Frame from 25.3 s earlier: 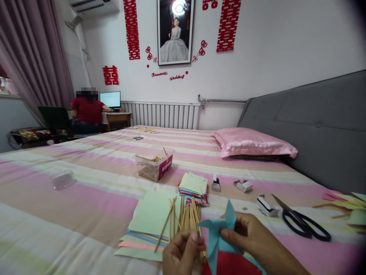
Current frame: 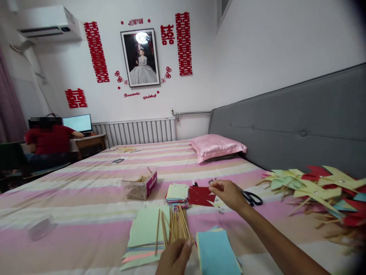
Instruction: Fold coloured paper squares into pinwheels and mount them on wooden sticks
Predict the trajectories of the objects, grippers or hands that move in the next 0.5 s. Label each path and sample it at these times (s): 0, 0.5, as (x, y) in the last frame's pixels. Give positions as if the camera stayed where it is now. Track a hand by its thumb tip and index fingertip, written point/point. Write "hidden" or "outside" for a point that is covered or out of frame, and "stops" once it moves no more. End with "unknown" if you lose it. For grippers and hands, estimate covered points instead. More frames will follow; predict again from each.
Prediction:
red paper square: (201, 196) (191, 209)
left hand: (189, 228)/(195, 240) (177, 206)/(191, 202)
right hand: (209, 186)/(209, 189) (202, 207)/(201, 208)

